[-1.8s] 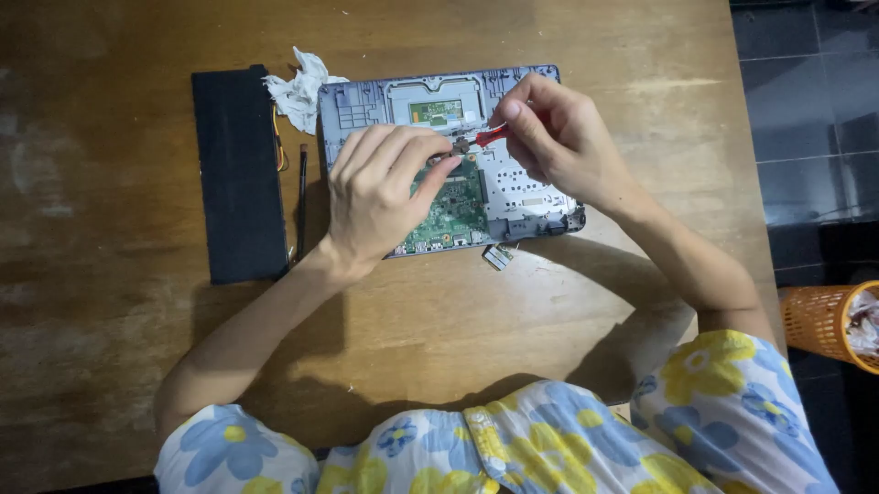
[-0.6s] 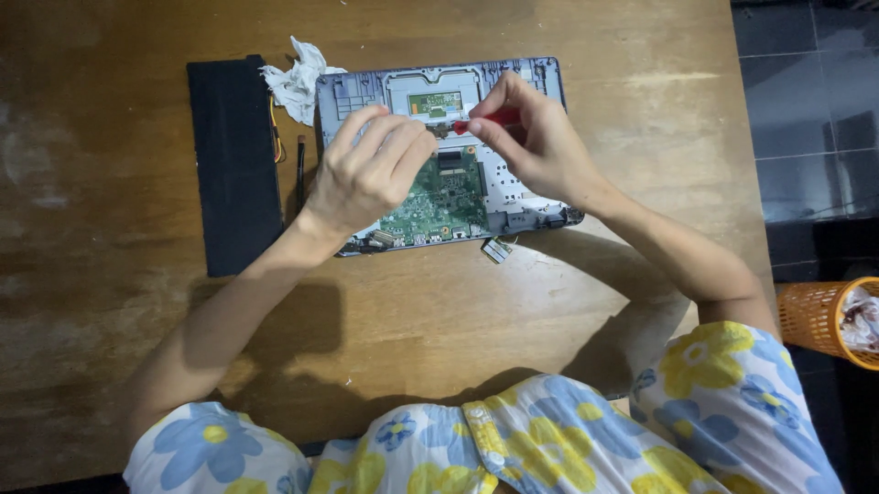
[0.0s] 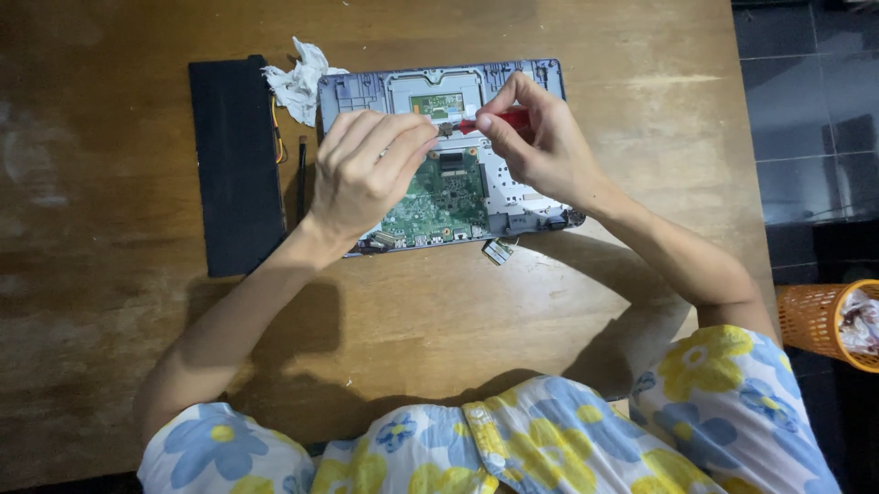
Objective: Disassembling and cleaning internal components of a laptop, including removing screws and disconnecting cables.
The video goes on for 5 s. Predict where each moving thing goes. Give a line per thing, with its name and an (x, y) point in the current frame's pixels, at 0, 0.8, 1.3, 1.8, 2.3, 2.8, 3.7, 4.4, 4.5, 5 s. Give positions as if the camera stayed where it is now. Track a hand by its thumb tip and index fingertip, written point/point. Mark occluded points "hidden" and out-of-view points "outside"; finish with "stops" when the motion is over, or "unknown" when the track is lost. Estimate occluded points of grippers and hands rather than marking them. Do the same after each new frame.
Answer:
red-handled screwdriver: (471, 125) (465, 134) (465, 138) (466, 132) (462, 133) (460, 146) (459, 155) (475, 142) stops
left hand: (433, 132)/(432, 131) (436, 142)/(422, 144) (432, 151)/(423, 149) (430, 142)/(424, 140) (421, 140)/(421, 156) (429, 156)/(432, 157) (427, 154)/(423, 154) (420, 153)/(415, 149) stops
right hand: (480, 117)/(492, 126) (471, 126)/(484, 135) (471, 131)/(487, 138) (474, 122)/(487, 132) (470, 120)/(471, 138) (466, 125)/(474, 147) (462, 151)/(467, 154) (483, 138)/(495, 142) stops

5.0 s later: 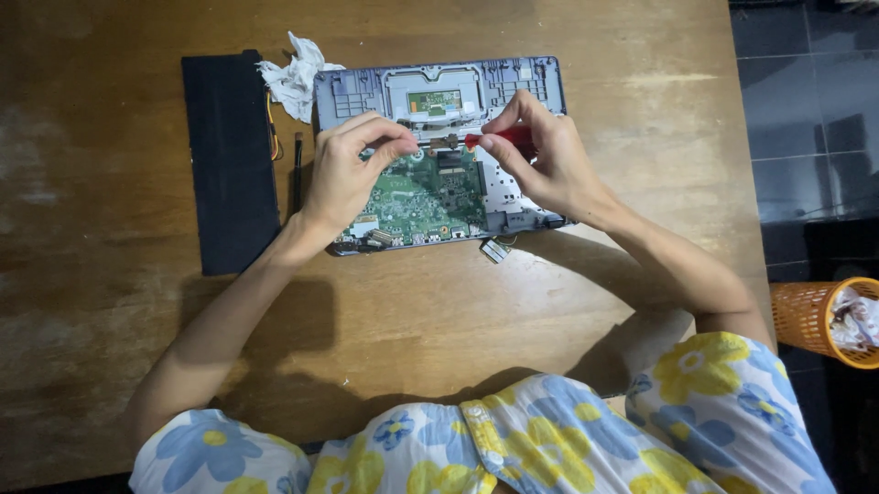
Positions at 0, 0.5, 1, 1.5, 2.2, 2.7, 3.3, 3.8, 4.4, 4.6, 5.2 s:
red-handled screwdriver: (475, 140) (478, 141) (467, 134) (452, 138) (442, 141) (441, 141) (446, 138) (454, 132) (436, 140) (436, 142) (445, 133)
left hand: (417, 145)/(414, 145) (421, 145)/(423, 143) (418, 173)/(421, 156) (407, 170)/(417, 158) (415, 165)/(419, 155) (414, 166)/(420, 153) (396, 171)/(419, 163) (407, 165)/(413, 158) stops
right hand: (481, 141)/(494, 142) (480, 146)/(485, 138) (469, 139)/(471, 132) (451, 138)/(458, 132) (443, 135)/(453, 133) (438, 139)/(453, 130) (433, 129)/(465, 133) (447, 142)/(472, 135) (434, 142)/(452, 130) (413, 135)/(438, 108) (441, 128)/(456, 121)

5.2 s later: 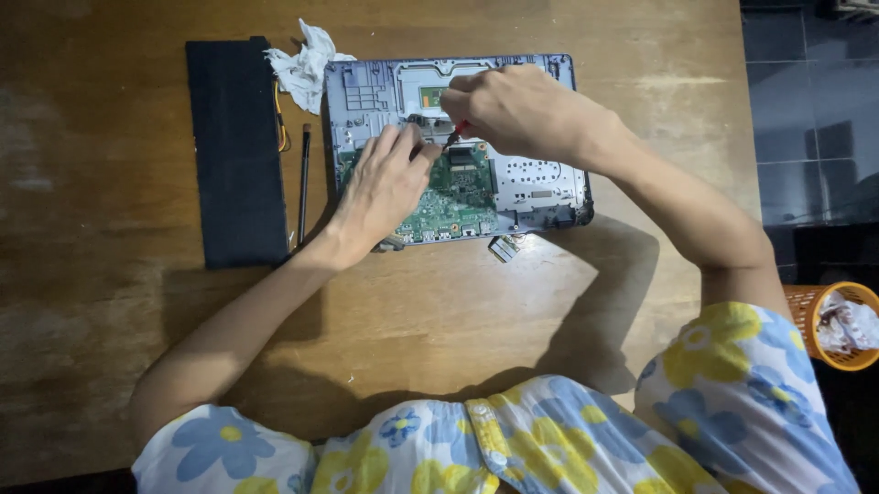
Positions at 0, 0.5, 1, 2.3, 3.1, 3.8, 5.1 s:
right hand: (458, 124)/(473, 118) (454, 126)/(461, 113) (460, 125)/(464, 126) (453, 125)/(448, 118) (440, 134)/(449, 120) (434, 136)/(474, 110) (447, 126)/(485, 107)

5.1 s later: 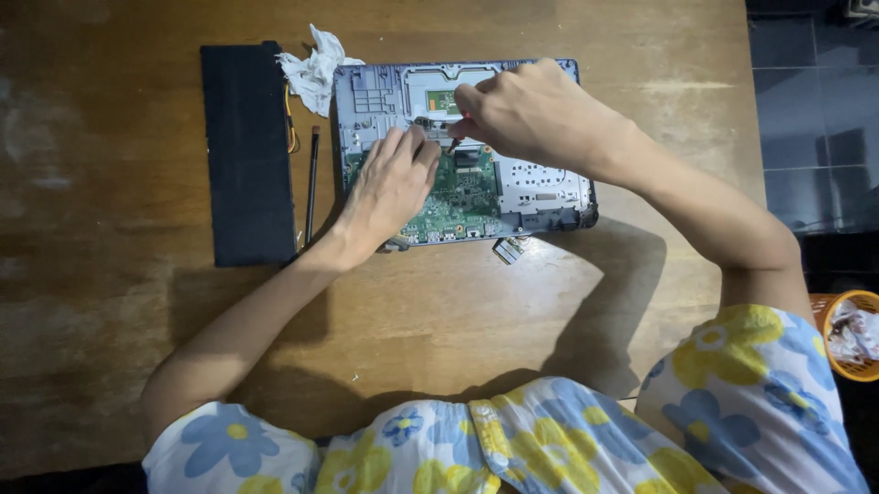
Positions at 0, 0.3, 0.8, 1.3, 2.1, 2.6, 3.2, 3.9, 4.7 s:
red-handled screwdriver: (459, 139) (466, 132) (467, 131) (466, 131) (468, 122) (517, 106) (514, 125) (512, 141) (520, 115)
left hand: (432, 161)/(429, 150) (432, 162)/(431, 150) (435, 161)/(428, 159) (436, 163)/(429, 161) (433, 165)/(430, 161) (442, 127)/(443, 110) (474, 141)/(479, 137) (481, 154)/(481, 157) (441, 130)/(449, 129)
right hand: (453, 127)/(490, 109) (461, 141)/(488, 122) (466, 132)/(483, 118) (464, 135)/(481, 123) (459, 129)/(473, 119) (521, 61)/(518, 95) (515, 90)/(516, 117) (505, 112)/(512, 131) (524, 106)/(530, 103)

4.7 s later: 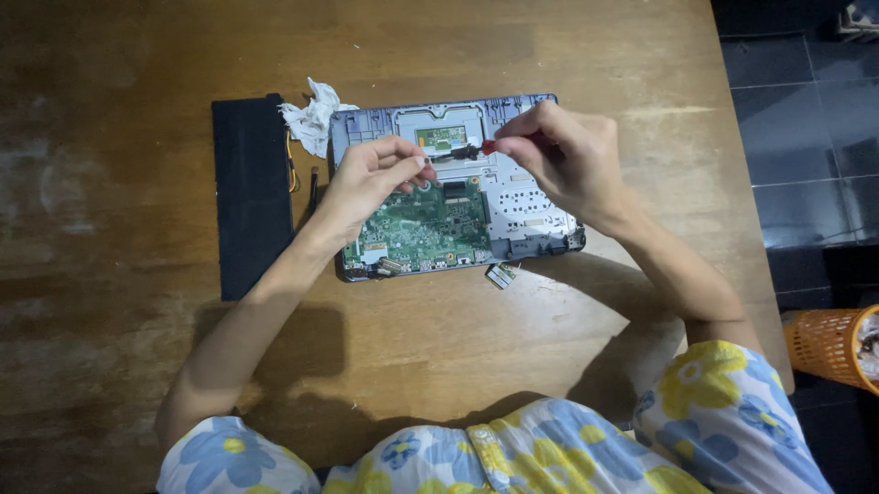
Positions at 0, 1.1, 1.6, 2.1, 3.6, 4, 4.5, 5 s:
red-handled screwdriver: (492, 145) (481, 152) (508, 185) (498, 198) (491, 202) stops
left hand: (424, 162)/(432, 161) (432, 172)/(440, 167) (442, 215)/(443, 176) (447, 219)/(452, 201) (451, 219)/(450, 209) (454, 218)/(456, 209) stops
right hand: (494, 137)/(500, 134) (483, 160)/(493, 150) (505, 192)/(503, 187) (494, 207)/(492, 204) (492, 204)/(499, 194) (495, 200)/(522, 196) (492, 196)/(510, 194) (486, 207)/(523, 186)

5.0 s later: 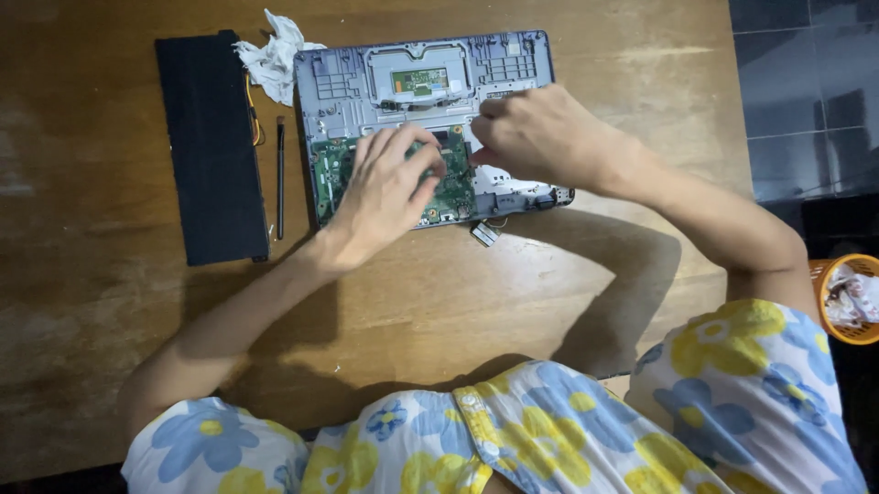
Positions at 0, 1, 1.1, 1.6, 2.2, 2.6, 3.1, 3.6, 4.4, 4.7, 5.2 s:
red-handled screwdriver: (477, 159) (475, 154) (473, 158) (473, 160) (478, 158) (494, 137) (511, 169) (504, 188) stops
small wireless card with white label: (485, 233) hidden hidden (489, 223) (481, 212) (480, 212) (481, 202) (474, 207) (481, 204) stops
left hand: (435, 179)/(436, 172) (484, 246)/(496, 236) (484, 247)/(492, 238) (485, 222)/(497, 236) (477, 216)/(480, 223) (480, 230)/(473, 228) (481, 215)/(467, 219) (457, 197)/(463, 175) (470, 211)/(461, 179) stops
right hand: (469, 162)/(508, 139) (480, 166)/(489, 156) (473, 167)/(483, 157) (468, 166)/(494, 151) (475, 165)/(506, 143) (490, 151)/(504, 135) (489, 209)/(501, 189) (485, 225)/(497, 190) (497, 214)/(503, 193) stops

